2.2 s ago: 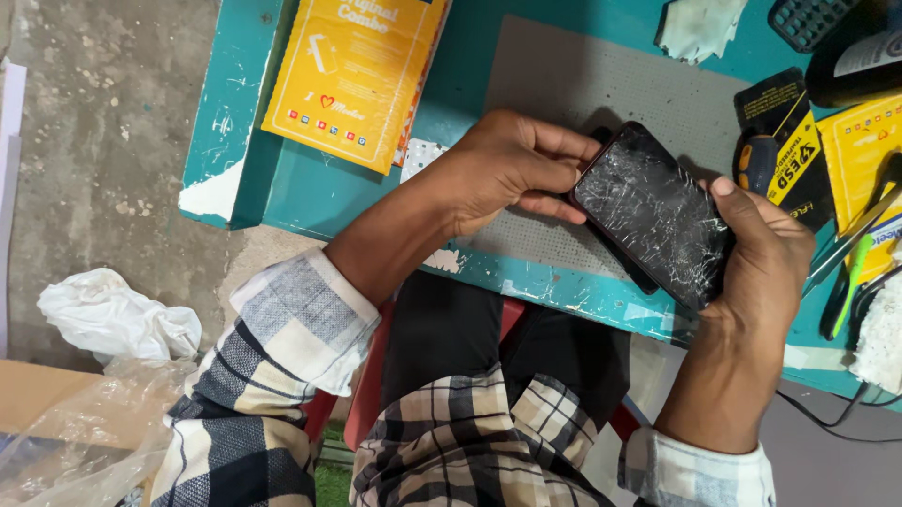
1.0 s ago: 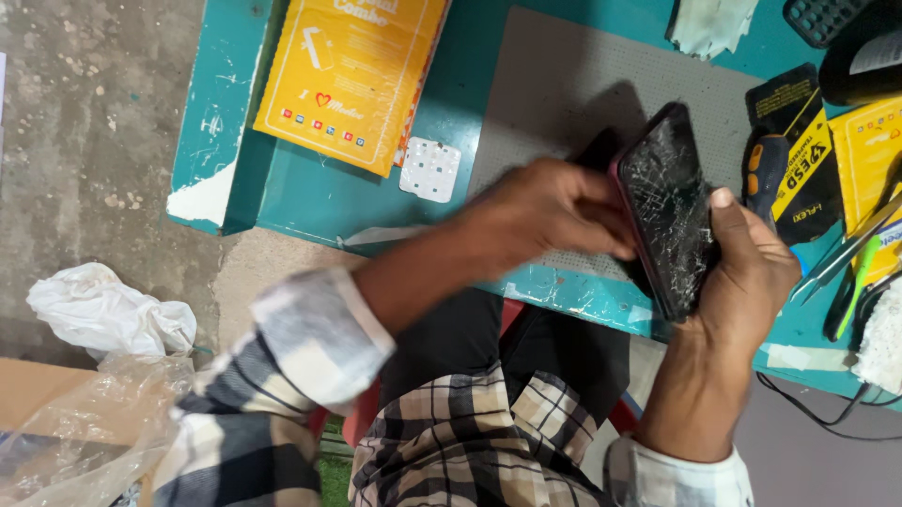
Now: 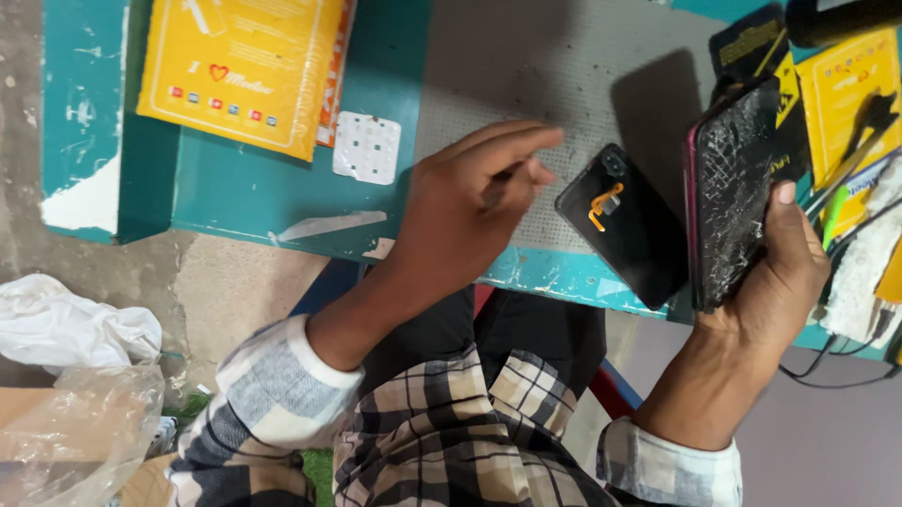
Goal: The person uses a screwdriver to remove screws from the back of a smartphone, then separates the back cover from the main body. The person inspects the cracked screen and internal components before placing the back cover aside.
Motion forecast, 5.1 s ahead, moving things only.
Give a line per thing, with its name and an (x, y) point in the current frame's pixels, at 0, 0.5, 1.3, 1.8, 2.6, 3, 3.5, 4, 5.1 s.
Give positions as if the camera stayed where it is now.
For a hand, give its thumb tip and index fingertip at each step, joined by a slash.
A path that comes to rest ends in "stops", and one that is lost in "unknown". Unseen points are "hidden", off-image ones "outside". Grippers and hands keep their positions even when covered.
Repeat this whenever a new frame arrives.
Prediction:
smartphone body with cracked screen: (737, 193) (546, 291) (518, 308) (521, 303) (496, 294) (504, 296) (490, 287) (497, 296) (553, 479)
maroon phone midframe: (731, 194) (545, 295) (518, 310) (522, 305) (496, 295) (505, 298) (490, 288) (494, 300) (594, 494)
left hand: (531, 164)/(553, 133) (434, 270)/(540, 192) (397, 259)/(553, 236) (402, 253)/(569, 239) (374, 252)/(525, 198) (380, 251)/(538, 214) (362, 250)/(506, 182) (369, 259)/(511, 200) outside/(570, 340)
right hand: (792, 190)/(760, 166) (550, 355)/(563, 372) (484, 396)/(525, 355) (493, 381)/(524, 350) (491, 374)/(522, 343) (498, 373)/(524, 346) (483, 380)/(515, 337) (494, 379)/(518, 344) outside/(733, 448)

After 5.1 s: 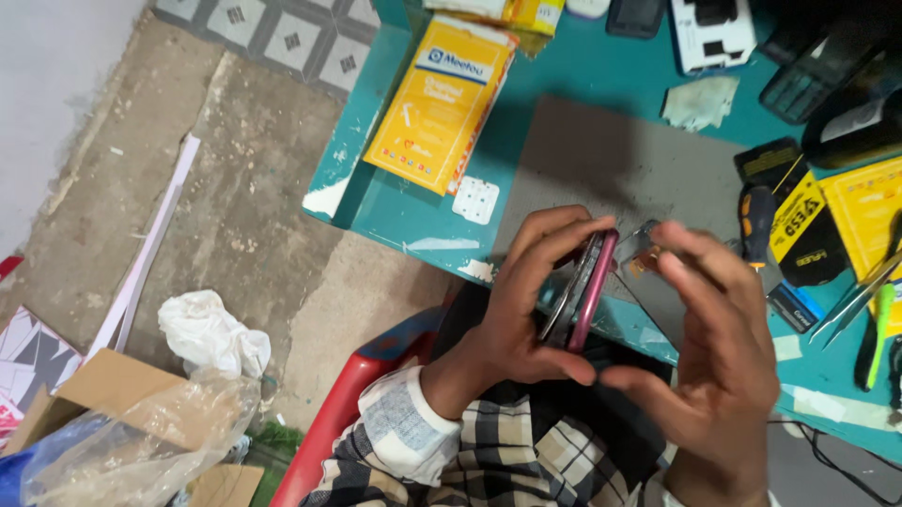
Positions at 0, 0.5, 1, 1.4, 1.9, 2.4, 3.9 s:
smartphone body with cracked screen: (569, 289) (544, 269) (526, 246) (530, 230) (535, 231) (564, 288) (572, 261)
maroon phone midframe: (592, 290) (597, 273) (654, 240) (695, 162) (677, 163) stops
black and orange screwdriver: (755, 237) (755, 237) (755, 237) (746, 248) (735, 261) (749, 241) (749, 241)
left hand: (585, 385)/(588, 222) (550, 337)/(558, 203) (454, 213)/(537, 165) (446, 172)/(541, 154) (464, 173)/(551, 158) (492, 242)/(610, 255) (510, 214)/(534, 214)
right hand: (606, 372)/(668, 260) (564, 356)/(611, 239) (630, 304)/(629, 222) (669, 211)/(746, 133) (666, 223)/(711, 169) (591, 290)/(616, 264) (572, 328)/(662, 250)

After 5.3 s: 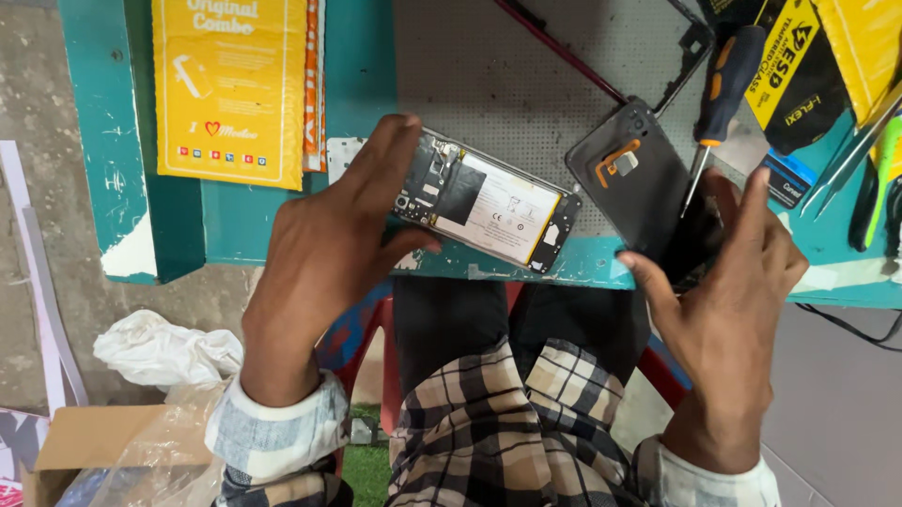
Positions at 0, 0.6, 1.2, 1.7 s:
smartphone body with cracked screen: (482, 201) (483, 211) (496, 212) (490, 220)
black phone back cover: (644, 190) (665, 206) (680, 136) (615, 116)
left hand: (433, 247)/(406, 122) (437, 257)/(419, 163) (454, 261)/(426, 171) (414, 198)/(418, 176)
right hand: (621, 267)/(771, 181) (669, 253)/(784, 182) (716, 192)/(750, 157) (652, 168)/(674, 132)

